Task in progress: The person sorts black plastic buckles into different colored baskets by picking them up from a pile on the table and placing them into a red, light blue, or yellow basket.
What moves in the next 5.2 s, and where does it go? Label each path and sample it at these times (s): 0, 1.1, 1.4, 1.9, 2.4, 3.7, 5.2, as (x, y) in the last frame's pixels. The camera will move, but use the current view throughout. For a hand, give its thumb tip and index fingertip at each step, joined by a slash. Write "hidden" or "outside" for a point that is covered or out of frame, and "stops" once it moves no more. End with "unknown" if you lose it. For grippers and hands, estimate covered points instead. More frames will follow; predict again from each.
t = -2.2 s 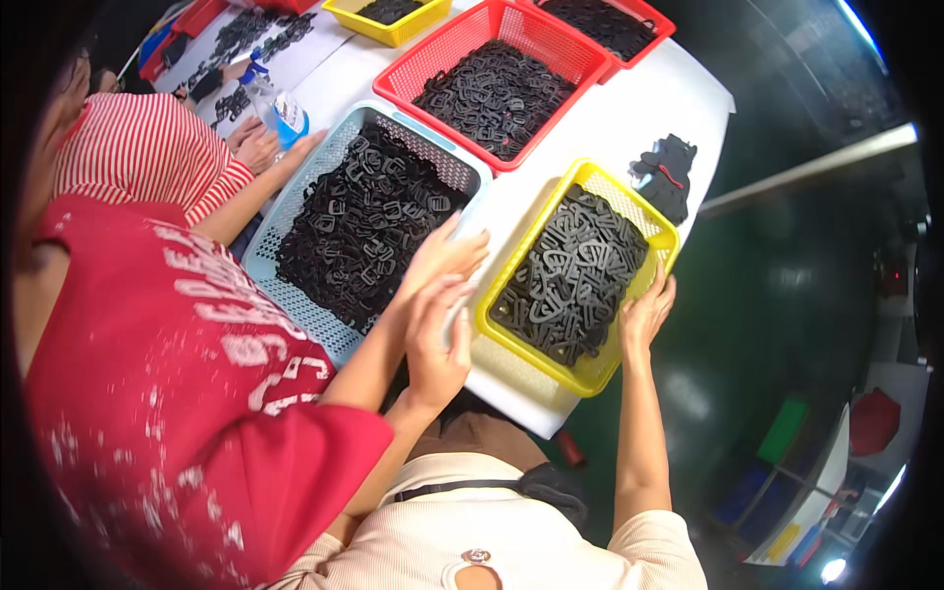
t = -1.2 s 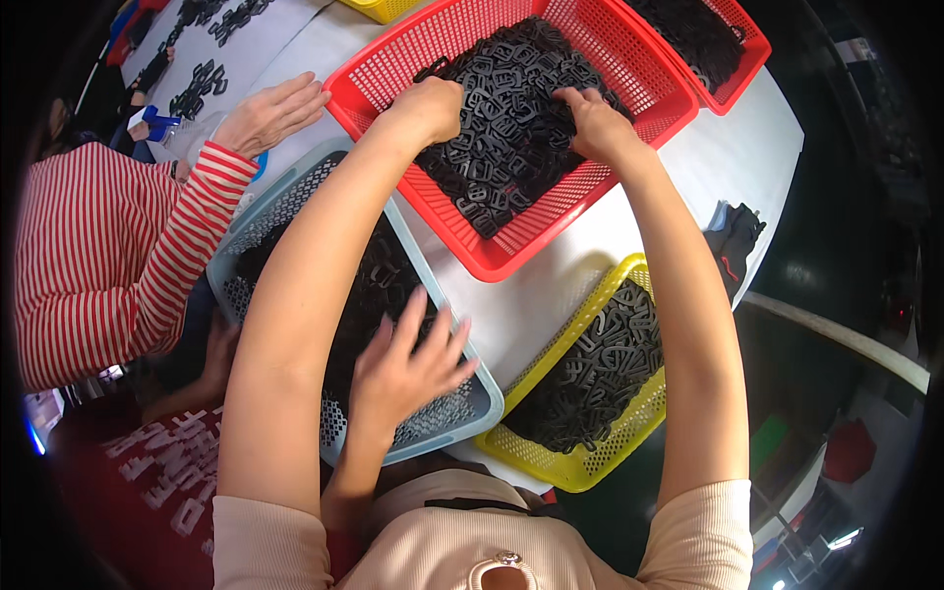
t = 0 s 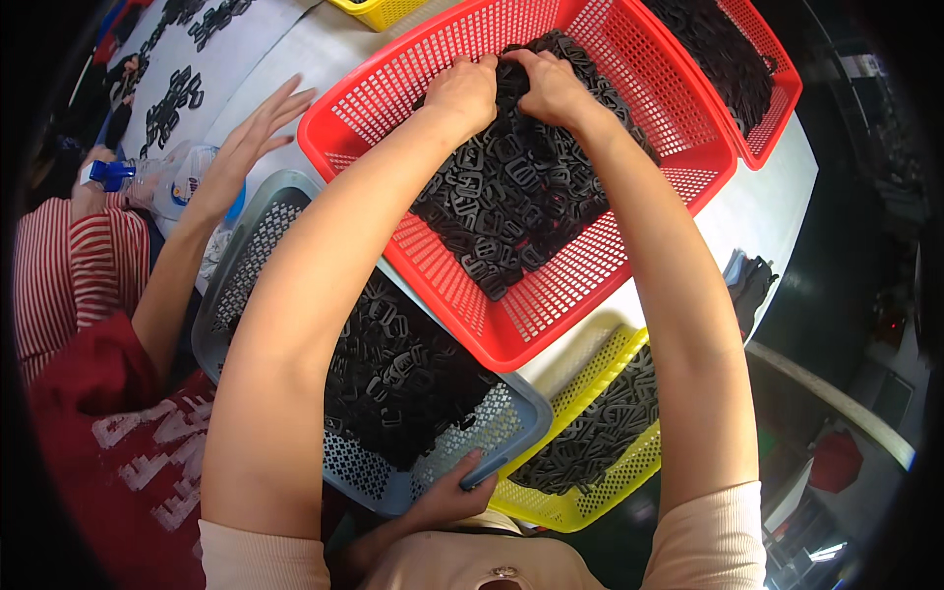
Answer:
small bunch of black buckles: (510, 80) (449, 325) (431, 349) hidden hidden hidden hidden
left hand: (488, 105)/(486, 59) (416, 312)/(422, 305) (390, 333)/(404, 336) (492, 247)/(499, 235) (510, 233)/(516, 220) (445, 326)/(455, 313) (409, 340)/(403, 328)
right hand: (527, 94)/(509, 57) (468, 362)/(459, 287) (440, 383)/(425, 326) (573, 164)/(578, 144) (575, 151)/(576, 139) (515, 166)/(527, 154) (443, 334)/(440, 329)

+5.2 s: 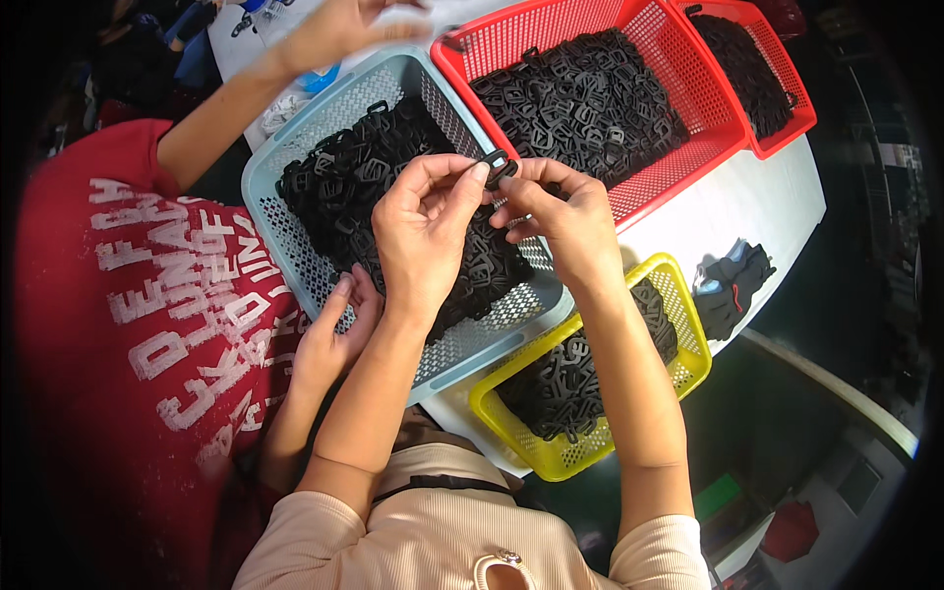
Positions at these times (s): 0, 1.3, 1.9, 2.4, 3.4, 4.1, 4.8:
black plastic buckle: (497, 168) (693, 219) (556, 235) hidden hidden hidden hidden
left hand: (481, 173)/(475, 166) (687, 205)/(679, 208) (553, 233)/(544, 228) (566, 267)/(563, 257) (580, 330)/(594, 318) stops
right hand: (509, 179)/(503, 181) (710, 252)/(689, 237) (706, 244)/(703, 234) (654, 126)/(648, 114) (589, 129)/(589, 122) (559, 168)/(579, 149) (532, 154)/(541, 137)

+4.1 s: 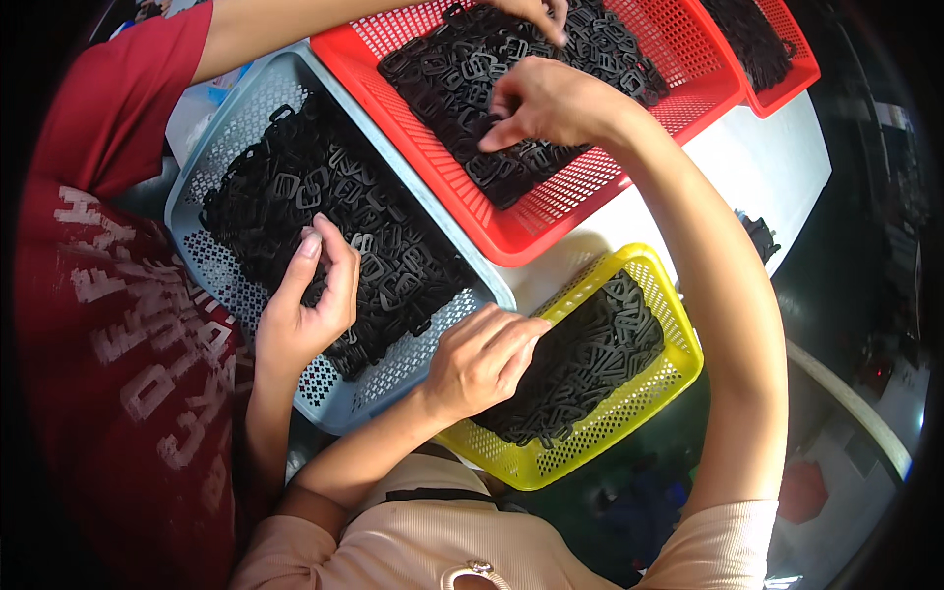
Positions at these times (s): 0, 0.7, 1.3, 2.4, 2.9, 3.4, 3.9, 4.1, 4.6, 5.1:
right hand: (490, 154)/(516, 128) (476, 139)/(486, 118) (451, 135)/(464, 114) (461, 131)/(475, 120) (407, 284)/(399, 245) (478, 109)/(475, 104) (475, 52)/(477, 66) (445, 76)/(446, 56) (432, 52)/(430, 35) (425, 38)/(423, 36)

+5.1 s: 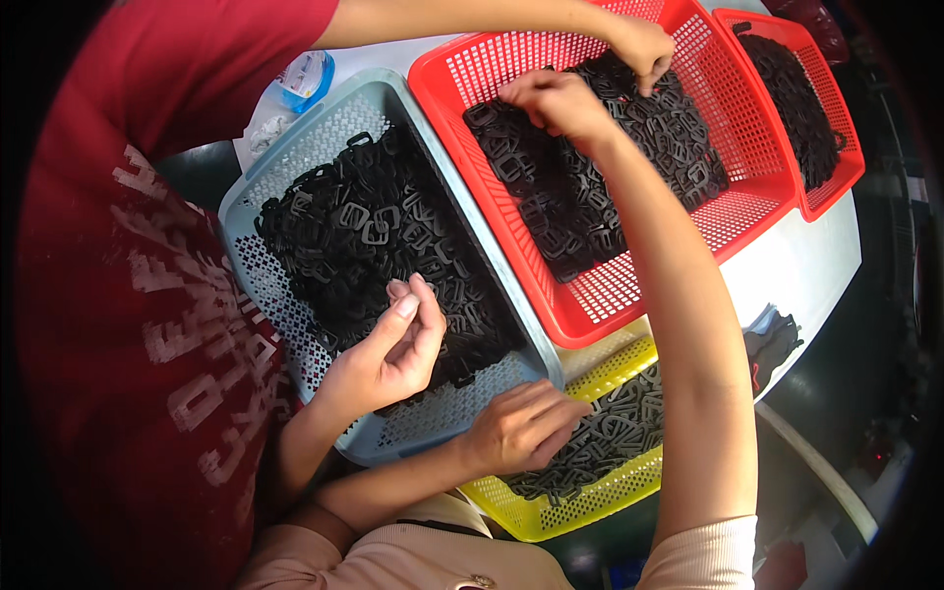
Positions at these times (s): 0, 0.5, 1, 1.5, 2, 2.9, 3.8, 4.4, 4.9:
handful of black plastic buckles: hidden hidden hidden hidden (580, 129) hidden hidden hidden (619, 172)
right hand: (513, 97)/(510, 92) (502, 100)/(513, 94) (482, 152)/(504, 138) (510, 116)/(517, 116) (587, 110)/(570, 107) (534, 185)/(535, 161) (521, 149)/(539, 148) (519, 152)/(525, 127) (612, 160)/(580, 133)

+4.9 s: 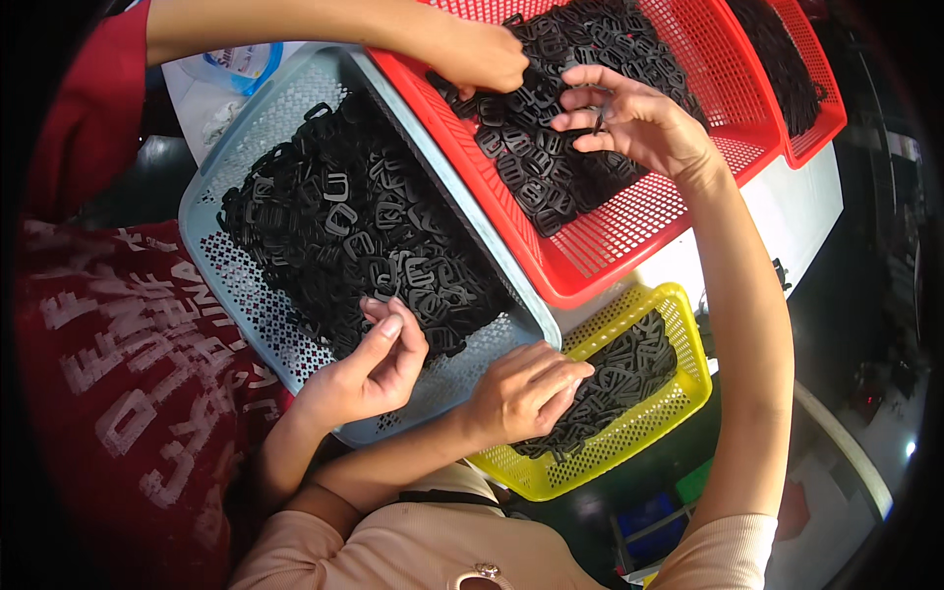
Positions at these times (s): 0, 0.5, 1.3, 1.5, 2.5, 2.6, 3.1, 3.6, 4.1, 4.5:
right hand: (594, 106)/(557, 80) (496, 144)/(486, 112) (535, 170)/(530, 152) (547, 119)/(548, 105) (596, 25)/(589, 36) (559, 44)/(556, 48) (489, 45)/(525, 36) (512, 102)/(539, 111) (652, 159)/(652, 143) (636, 103)/(632, 89)

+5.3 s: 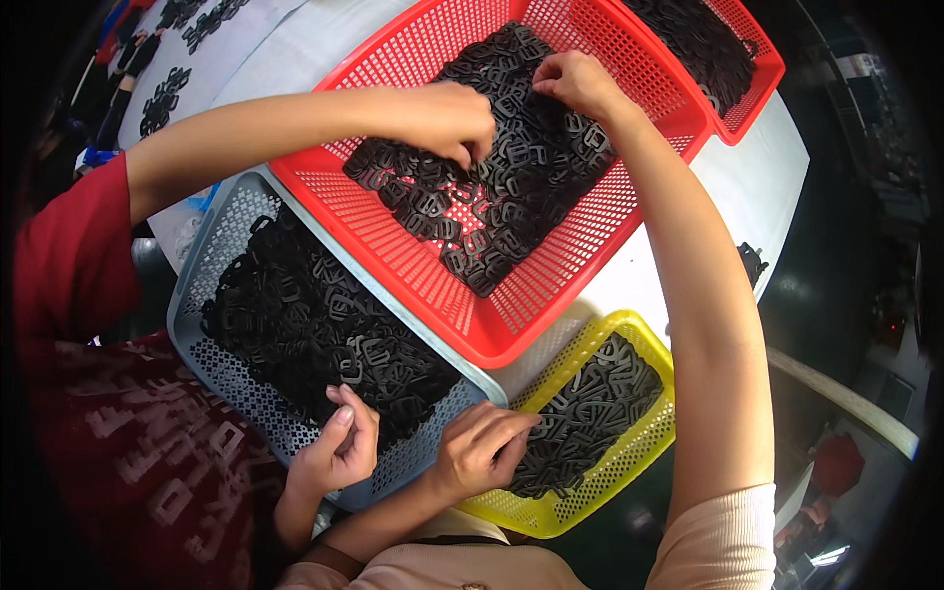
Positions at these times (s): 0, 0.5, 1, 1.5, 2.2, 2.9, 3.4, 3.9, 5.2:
handful of black plastic buckles: hidden (568, 90) (576, 83) (561, 98) (547, 92) (566, 118) (585, 134) hidden hidden
right hand: (534, 89)/(533, 81) (536, 75)/(543, 72) (559, 61)/(553, 69) (530, 102)/(552, 103) (530, 116)/(534, 89) (561, 140)/(551, 115) (570, 155)/(571, 137) (518, 174)/(524, 155) (613, 152)/(594, 121)

